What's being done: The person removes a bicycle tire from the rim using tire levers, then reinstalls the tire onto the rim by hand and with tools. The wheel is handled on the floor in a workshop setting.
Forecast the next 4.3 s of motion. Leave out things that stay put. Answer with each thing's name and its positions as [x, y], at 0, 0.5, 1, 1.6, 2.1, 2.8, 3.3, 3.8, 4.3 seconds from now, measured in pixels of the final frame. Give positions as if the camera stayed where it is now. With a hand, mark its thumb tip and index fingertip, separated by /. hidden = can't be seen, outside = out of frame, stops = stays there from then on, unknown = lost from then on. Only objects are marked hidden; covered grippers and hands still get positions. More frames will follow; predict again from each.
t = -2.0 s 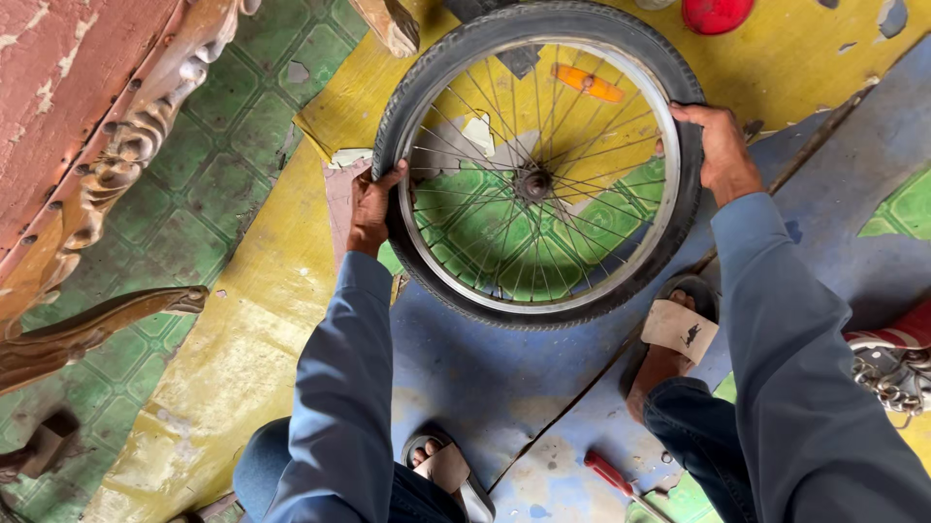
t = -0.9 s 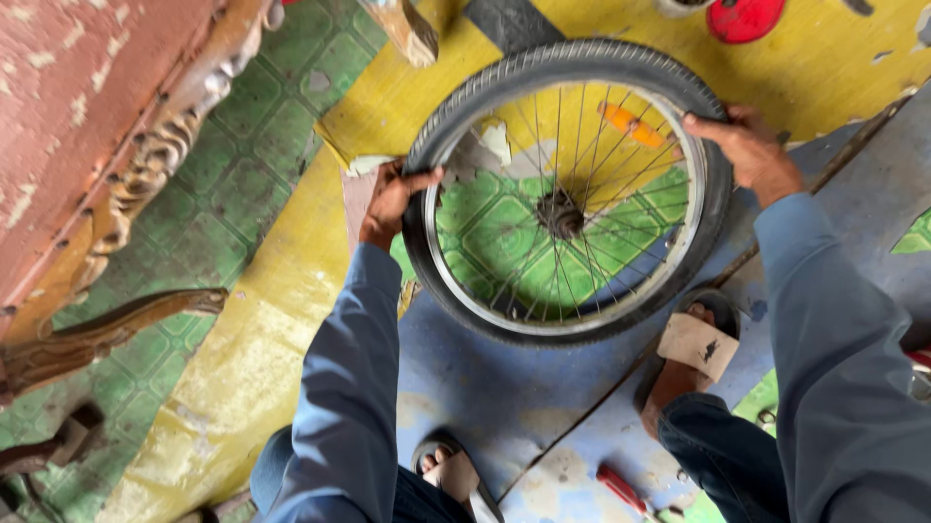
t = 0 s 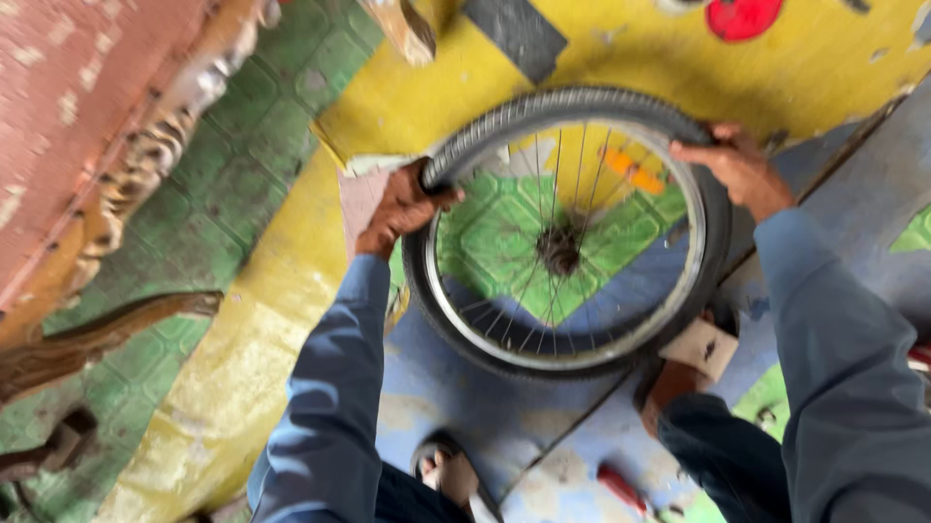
bicycle wheel with black tire and orange reflector: [563, 235] [564, 260] [549, 187] stops
flat metal tire lever: [772, 142] [772, 142] [757, 170] [667, 124] [500, 204] [494, 233] stops
left hand: [468, 196]/[447, 165] [465, 213]/[453, 181] [439, 195]/[417, 190] [430, 209]/[415, 199] [439, 225]/[422, 213] [439, 239]/[429, 221] stops
right hand: [675, 146]/[675, 139] [681, 154]/[688, 141] [724, 180]/[723, 193] [676, 124]/[672, 123] [507, 190]/[501, 184] [503, 222]/[495, 213] stops

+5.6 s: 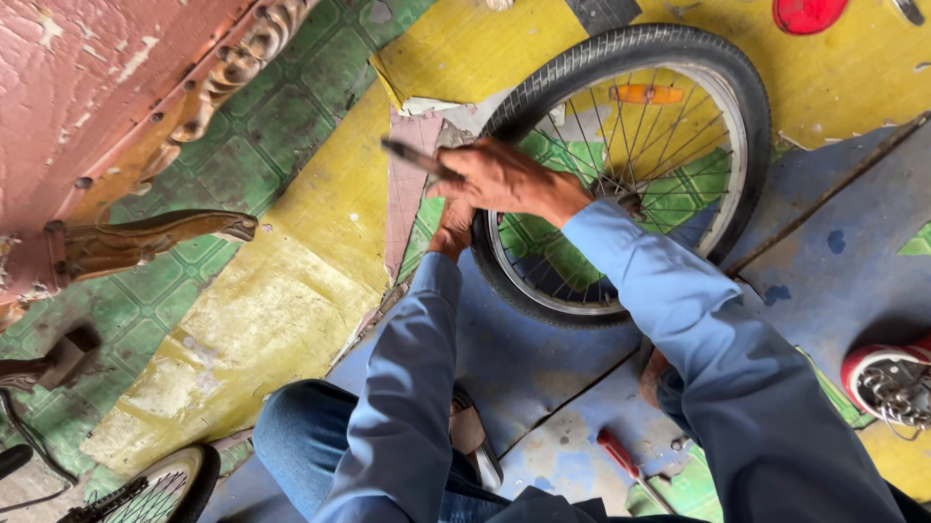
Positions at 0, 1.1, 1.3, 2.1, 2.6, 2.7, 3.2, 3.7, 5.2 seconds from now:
flat metal tire lever: [436, 167] [610, 127] [611, 148] [613, 264] [582, 212] [584, 207] [572, 194] [568, 195] [439, 139]
left hand: [478, 164]/[494, 177] [492, 157]/[494, 189] [501, 162]/[494, 166] [500, 187]/[478, 170] [493, 182]/[473, 155] [499, 182]/[477, 158] [499, 185]/[487, 168] [497, 185]/[488, 164] [492, 184]/[486, 167]
right hand: [439, 182]/[459, 184] [609, 127]/[578, 144] [597, 144]/[586, 147] [678, 294]/[578, 238] [593, 225]/[584, 202] [594, 226]/[584, 200] [585, 214]/[575, 182] [579, 211]/[568, 180] [442, 119]/[429, 127]

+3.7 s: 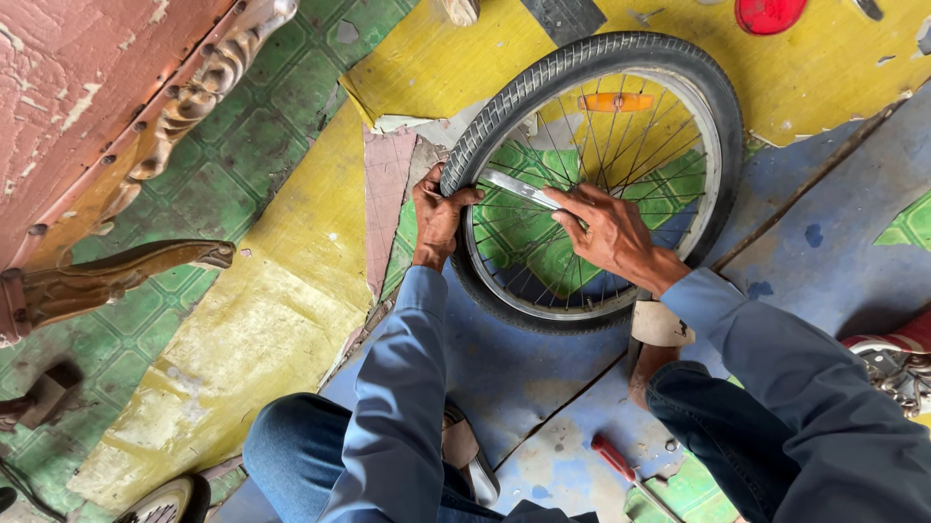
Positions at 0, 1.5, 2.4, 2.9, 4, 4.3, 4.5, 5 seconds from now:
bicycle wheel with black tire and orange reflector: [592, 182] [608, 182] [583, 191] [576, 192] [576, 198] stops
flat metal tire lever: [547, 200] [417, 151] [504, 149] [449, 143] [721, 33] [722, 80] [716, 83] [707, 87]
left hand: [478, 194]/[469, 174] [474, 194]/[468, 177] [477, 188]/[474, 187] [469, 188]/[466, 188] [475, 182]/[451, 162] [517, 134]/[485, 96] [509, 133]/[480, 99] [501, 131]/[472, 112]
right hand: [558, 216]/[546, 186] [419, 132]/[407, 140] [517, 149]/[542, 148] [428, 102]/[445, 100] [689, 54]/[698, 49] [696, 107]/[709, 84] [700, 119]/[705, 109] [686, 118]/[707, 103]

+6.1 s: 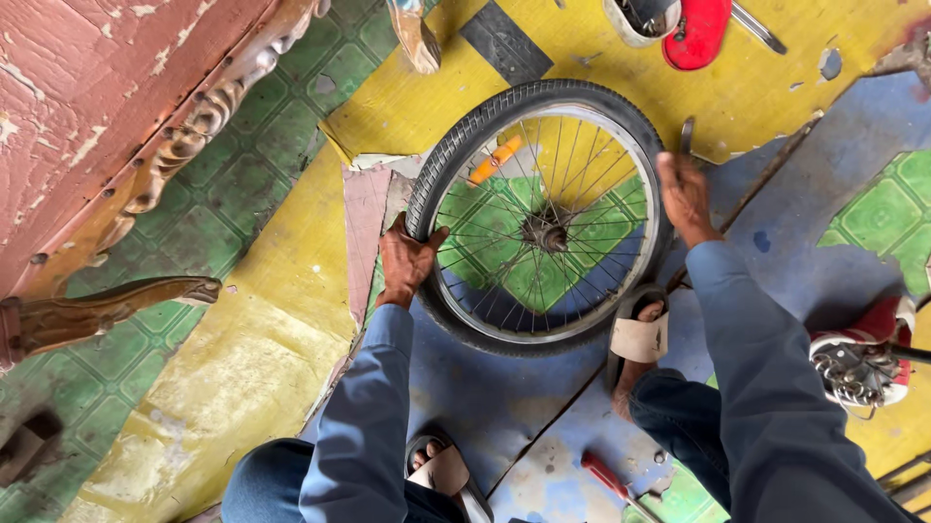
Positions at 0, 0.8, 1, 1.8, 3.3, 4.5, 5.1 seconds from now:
flat metal tire lever: [685, 157] [699, 177] [695, 127] [498, 251] [403, 316] [418, 323] [427, 316]
left hand: [447, 230]/[421, 218] [432, 226]/[401, 199] [436, 223]/[423, 226] [437, 223]/[430, 222] [455, 244]/[449, 243] [462, 249]/[453, 252] [457, 247]/[438, 244]
right hand: [663, 159]/[664, 158] [687, 176]/[696, 187] [696, 154]/[695, 152] [508, 262]/[490, 239] [405, 303]/[396, 317] [429, 308]/[419, 340] [429, 310]/[424, 340]

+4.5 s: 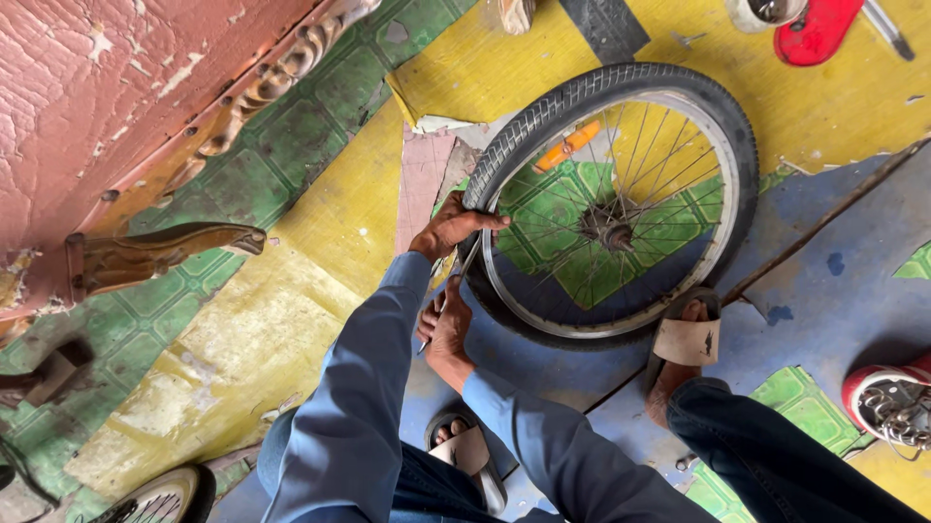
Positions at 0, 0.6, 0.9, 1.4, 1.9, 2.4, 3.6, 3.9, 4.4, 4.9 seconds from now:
bicycle wheel with black tire and orange reflector: [608, 208] [600, 205] [603, 210] [601, 209] [606, 206] [602, 208] [588, 200] stops
flat metal tire lever: [447, 295] [456, 289] [462, 285] [462, 292] [465, 286] [473, 333] [555, 208] [540, 219] [531, 222] [528, 223]
left hand: [506, 225]/[494, 226] [500, 222]/[476, 215] [501, 223]/[477, 215] [500, 218]/[477, 207] [502, 221]/[486, 216] [495, 217]/[487, 212] [478, 187]/[449, 159] [469, 199]/[449, 175] [473, 213]/[458, 188] [474, 213]/[464, 192]
right hand: [460, 281]/[445, 312] [458, 284]/[449, 313] [464, 281]/[454, 310] [468, 284]/[457, 315] [461, 282]/[457, 318] [464, 338]/[466, 363] [562, 234]/[561, 215] [545, 229]/[546, 220] [528, 222]/[529, 220] [525, 225]/[524, 223]

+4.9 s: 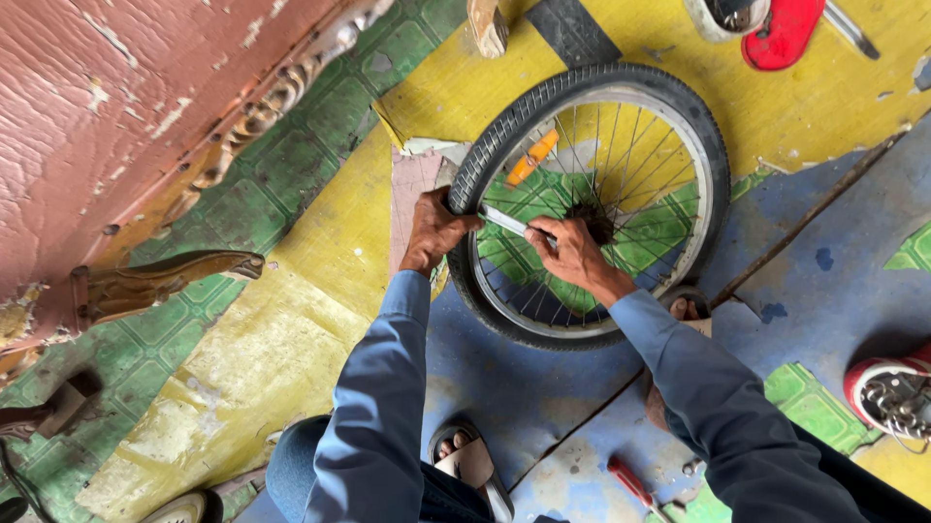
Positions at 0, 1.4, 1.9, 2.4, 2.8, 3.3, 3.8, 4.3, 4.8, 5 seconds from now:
bicycle wheel with black tire and orange reflector: [588, 206] [580, 223] [573, 219] [571, 217] [580, 218] [584, 220] [581, 214] stops
flat metal tire lever: [532, 234] [524, 279] [516, 157] [572, 139] [570, 207] [565, 201] [556, 194] [565, 162] [571, 186] [572, 179]
left hand: [481, 226]/[470, 208] [480, 239]/[476, 226] [477, 234]/[475, 229] [474, 233]/[464, 219] [498, 180]/[473, 153] [496, 185]/[482, 161] [500, 173]/[483, 153] [496, 171]/[488, 151] [514, 159]/[493, 132] [505, 157]/[490, 133]
right hand: [530, 235]/[529, 234] [503, 289]/[494, 289] [527, 163]/[530, 157] [610, 146]/[613, 127] [587, 229]/[588, 204] [571, 216]/[574, 194] [562, 210]/[562, 183] [579, 174]/[585, 175] [585, 210]/[586, 186] [584, 203]/[589, 181]

